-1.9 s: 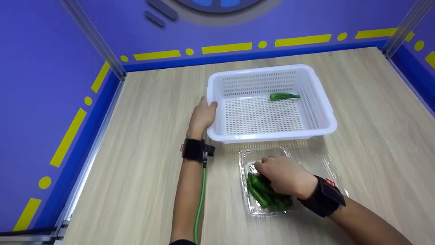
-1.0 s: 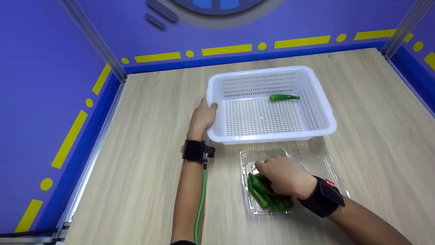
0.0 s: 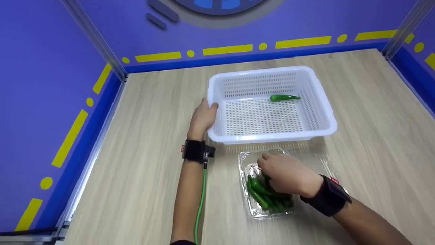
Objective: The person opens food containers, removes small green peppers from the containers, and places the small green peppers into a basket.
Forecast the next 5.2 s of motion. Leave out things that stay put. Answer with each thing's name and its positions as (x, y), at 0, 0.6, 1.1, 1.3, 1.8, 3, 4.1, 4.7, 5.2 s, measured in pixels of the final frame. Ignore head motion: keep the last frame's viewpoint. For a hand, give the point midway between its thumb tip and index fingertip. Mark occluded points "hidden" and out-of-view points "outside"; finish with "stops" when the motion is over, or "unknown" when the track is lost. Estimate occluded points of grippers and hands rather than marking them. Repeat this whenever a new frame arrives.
small green pepper: hidden hidden (261, 171) (262, 169) (265, 160) (288, 127) (295, 105) (295, 92) (289, 89)
right hand: (272, 175) (267, 173) (262, 173) (265, 172) (268, 163) (287, 131) (294, 110) (293, 97) (290, 94)

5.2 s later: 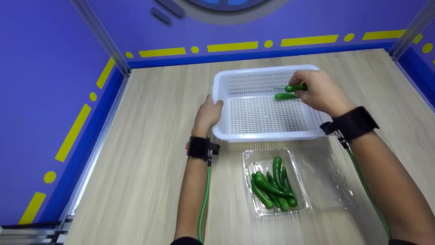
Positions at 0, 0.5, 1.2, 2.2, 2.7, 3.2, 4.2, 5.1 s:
small green pepper: (296, 88) (293, 85) (288, 99) (284, 99) (284, 101) (284, 100) (289, 101) (289, 101)
right hand: (296, 93) (292, 91) (291, 103) (289, 103) (289, 104) (289, 102) (287, 91) (289, 100)

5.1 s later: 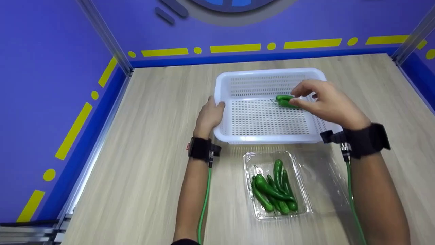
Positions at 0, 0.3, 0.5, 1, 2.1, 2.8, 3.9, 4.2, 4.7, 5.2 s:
curved green pepper: (271, 191) (271, 191) (271, 191) (271, 191) (271, 191) (272, 193) (272, 195) (270, 191) (269, 178) (274, 172)
right hand: (292, 103) (294, 109) (292, 118) (272, 158) (269, 182) (268, 182) (270, 185) (270, 183) (271, 179) (281, 169)

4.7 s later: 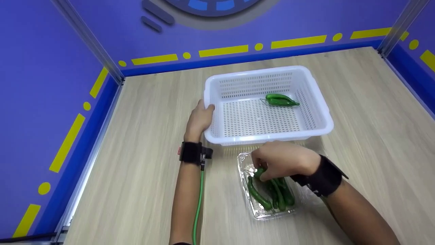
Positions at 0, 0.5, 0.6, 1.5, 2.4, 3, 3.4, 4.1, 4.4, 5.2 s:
curved green pepper: (262, 177) (266, 170) (265, 167) (269, 131) (283, 108) (281, 97) (278, 92) (275, 88) (274, 92) (276, 100)
right hand: (263, 178) (271, 167) (272, 164) (278, 133) (295, 113) (292, 103) (289, 97) (286, 92) (284, 96) (285, 104)

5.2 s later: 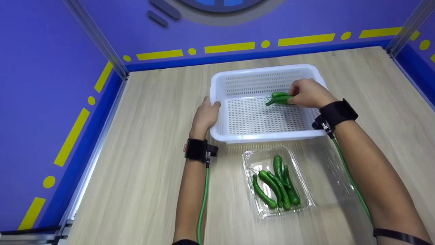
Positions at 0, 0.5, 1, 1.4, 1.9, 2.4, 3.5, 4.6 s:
right hand: (292, 102) (293, 105) (296, 108) (299, 108) (299, 108) (298, 109) (294, 105) (294, 95)

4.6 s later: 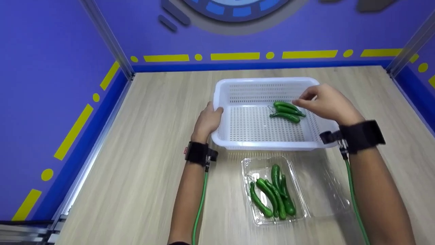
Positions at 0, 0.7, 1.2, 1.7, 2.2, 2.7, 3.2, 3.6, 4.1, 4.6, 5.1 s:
long green pepper: (271, 195) (271, 195) (271, 195) (271, 195) (267, 190) (265, 190) (267, 185) (272, 188) stops
right hand: (296, 107) (293, 140) (277, 178) (271, 188) (269, 193) (267, 193) (268, 184) (274, 187) (276, 186) (280, 185) (286, 184)

